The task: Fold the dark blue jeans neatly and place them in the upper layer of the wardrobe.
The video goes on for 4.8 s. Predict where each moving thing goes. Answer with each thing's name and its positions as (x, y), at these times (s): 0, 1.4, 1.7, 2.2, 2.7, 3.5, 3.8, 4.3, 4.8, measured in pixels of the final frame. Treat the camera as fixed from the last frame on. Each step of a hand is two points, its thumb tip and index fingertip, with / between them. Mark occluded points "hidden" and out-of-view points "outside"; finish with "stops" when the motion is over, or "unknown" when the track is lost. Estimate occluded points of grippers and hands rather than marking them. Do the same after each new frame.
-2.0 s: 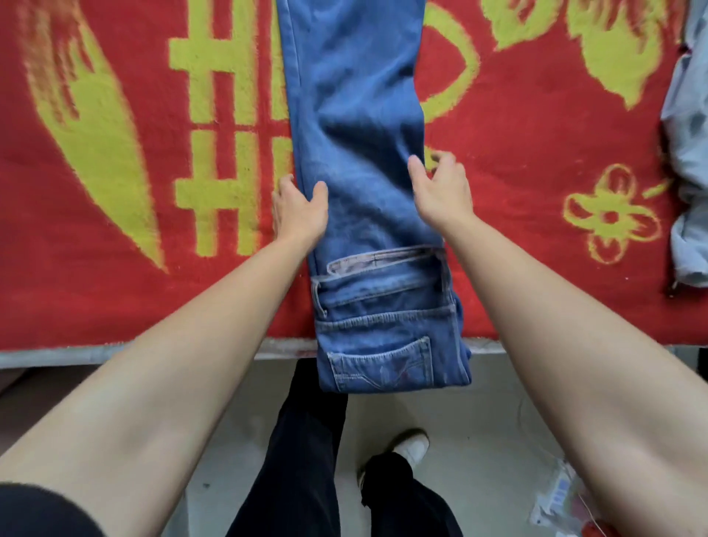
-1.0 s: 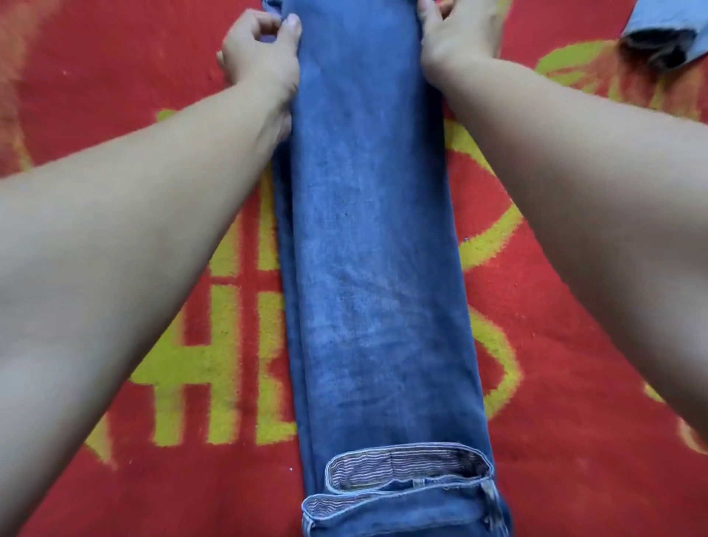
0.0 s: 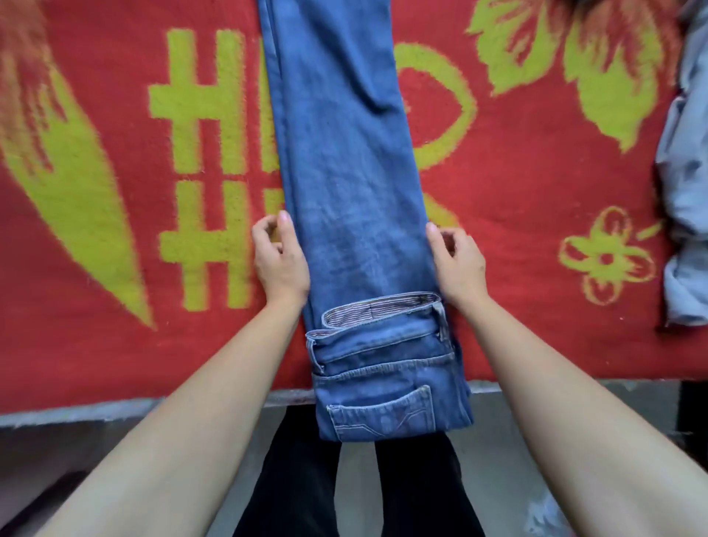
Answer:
dark blue jeans: (360, 216) (373, 215) (356, 159) (355, 151) (353, 153) (361, 121) (367, 181) (363, 199) (366, 200)
left hand: (285, 216)/(284, 224) (269, 190)/(286, 203) (316, 185)/(290, 147) (334, 139)/(307, 100) outside/(289, 13) outside (306, 237)/(326, 204) (341, 267)/(331, 264) (333, 142)/(298, 72)
right hand: (427, 230)/(428, 244) (523, 166)/(480, 211) (414, 174)/(431, 136) (383, 152)/(399, 109) outside outside (444, 200)/(409, 184) (403, 237)/(400, 217) (379, 152)/(356, 76)

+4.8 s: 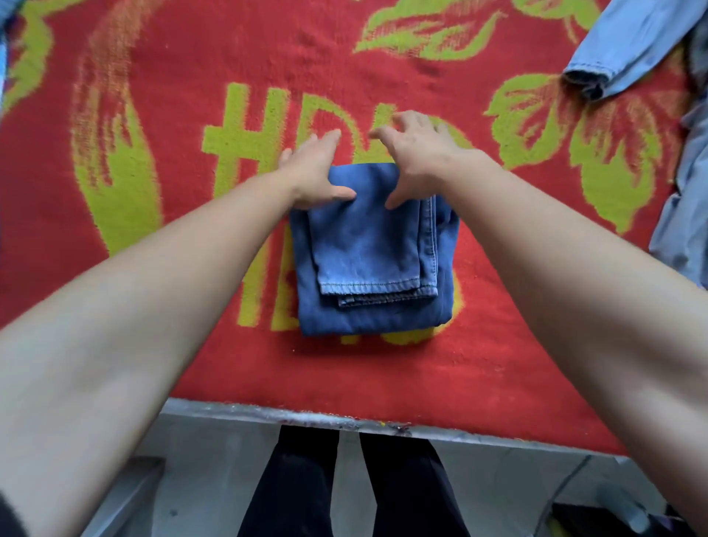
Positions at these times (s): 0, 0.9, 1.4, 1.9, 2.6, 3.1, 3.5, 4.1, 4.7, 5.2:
dark blue jeans: (374, 249) (364, 286) hidden hidden hidden hidden hidden hidden hidden hidden
left hand: (352, 196)/(331, 133) (314, 275)/(329, 242) unknown
right hand: (390, 211)/(380, 144) (414, 268)/(392, 181) unknown

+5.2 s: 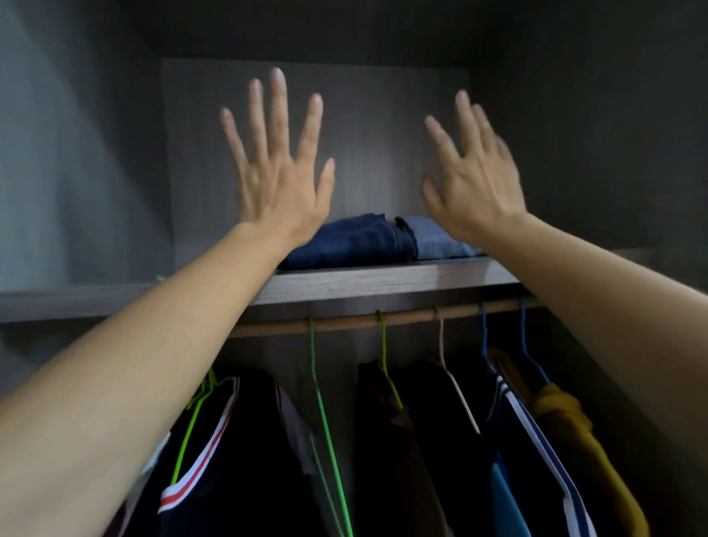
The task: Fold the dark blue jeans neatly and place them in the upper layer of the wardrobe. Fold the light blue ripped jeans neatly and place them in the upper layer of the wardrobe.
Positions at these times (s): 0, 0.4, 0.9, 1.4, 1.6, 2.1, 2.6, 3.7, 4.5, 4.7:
left hand: (329, 162)/(311, 97) (442, 313)/(407, 245) unknown
right hand: (426, 176)/(435, 115) (621, 332)/(652, 258) unknown

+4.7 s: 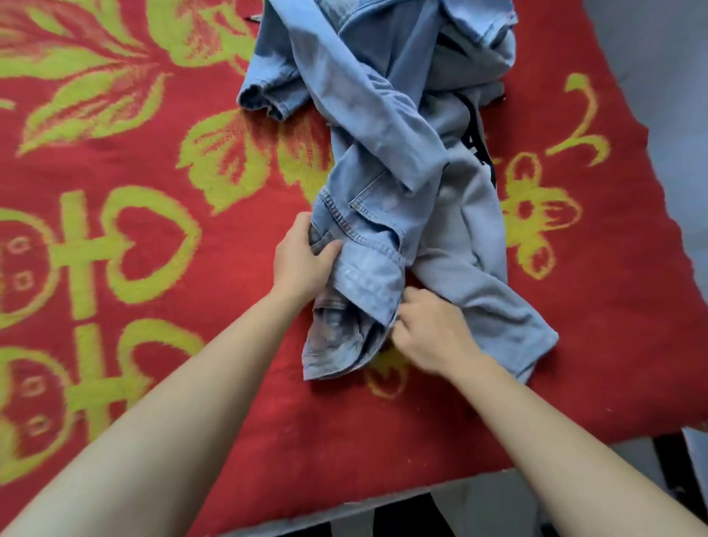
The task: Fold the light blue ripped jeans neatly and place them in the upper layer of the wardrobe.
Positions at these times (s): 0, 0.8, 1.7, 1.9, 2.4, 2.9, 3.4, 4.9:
light blue ripped jeans: (365, 177) (372, 177) hidden hidden outside outside (134, 387) (120, 346)
left hand: (339, 242)/(324, 229) (269, 367)/(264, 329) unknown
right hand: (390, 321)/(400, 327) (399, 286)/(385, 208) unknown

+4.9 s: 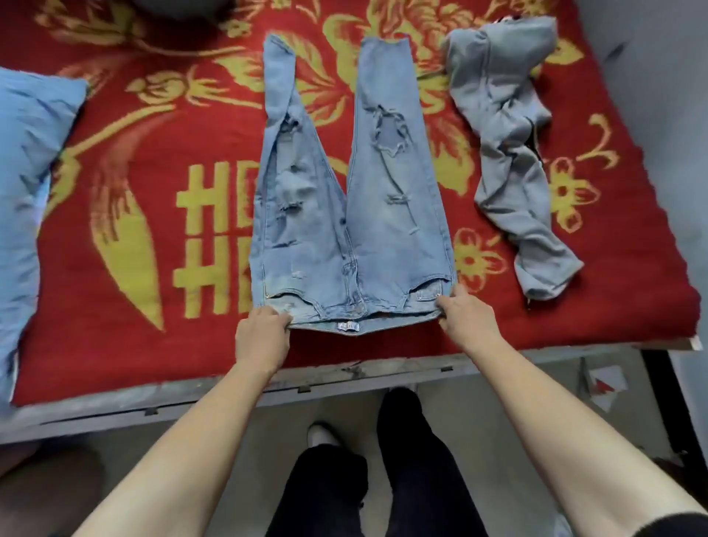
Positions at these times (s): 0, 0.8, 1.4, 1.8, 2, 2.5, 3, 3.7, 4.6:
light blue ripped jeans: (352, 221) (350, 266) (353, 267) (352, 274) (350, 272) (329, 246) (297, 253) (296, 263) (308, 250)
left hand: (283, 328)/(288, 324) (308, 361)/(312, 354) (343, 344)/(339, 336) (446, 315)/(430, 319) (440, 319)/(430, 316) (345, 302)/(341, 312) (262, 327)/(261, 339) (259, 297)/(254, 316) (272, 224)/(258, 224)
right hand: (443, 316)/(439, 308) (426, 342)/(431, 340) (443, 285)/(445, 290) (436, 238)/(438, 244) (436, 239)/(429, 237) (350, 213)/(340, 201) (256, 238)/(253, 225) (331, 270)/(349, 285) (340, 212)/(357, 203)

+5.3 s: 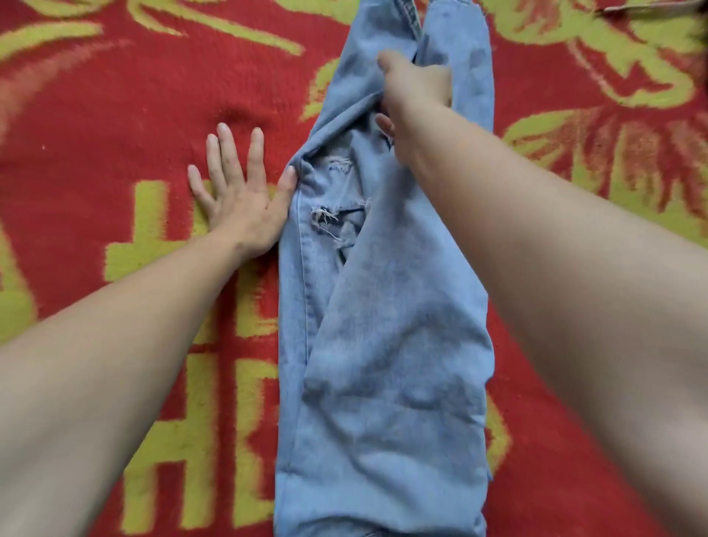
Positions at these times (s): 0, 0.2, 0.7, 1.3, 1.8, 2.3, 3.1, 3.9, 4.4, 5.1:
light blue ripped jeans: (387, 299) (389, 279) (387, 261) (388, 267) (393, 276) (406, 251) (368, 271) (366, 375) (366, 435) outside
left hand: (291, 172)/(255, 131) (290, 166)/(257, 130) (274, 163)/(257, 129) (273, 157)/(261, 132) (424, 174)/(394, 177) (396, 49)/(434, 84) (320, 94)/(298, 97) (293, 371)/(284, 381) outside outside
right hand: (382, 68)/(394, 84) outside (380, 8)/(404, 39) (479, 32)/(510, 74) (477, 63)/(484, 68) outside (376, 148)/(388, 103) (432, 353)/(456, 324) outside/(469, 536) outside

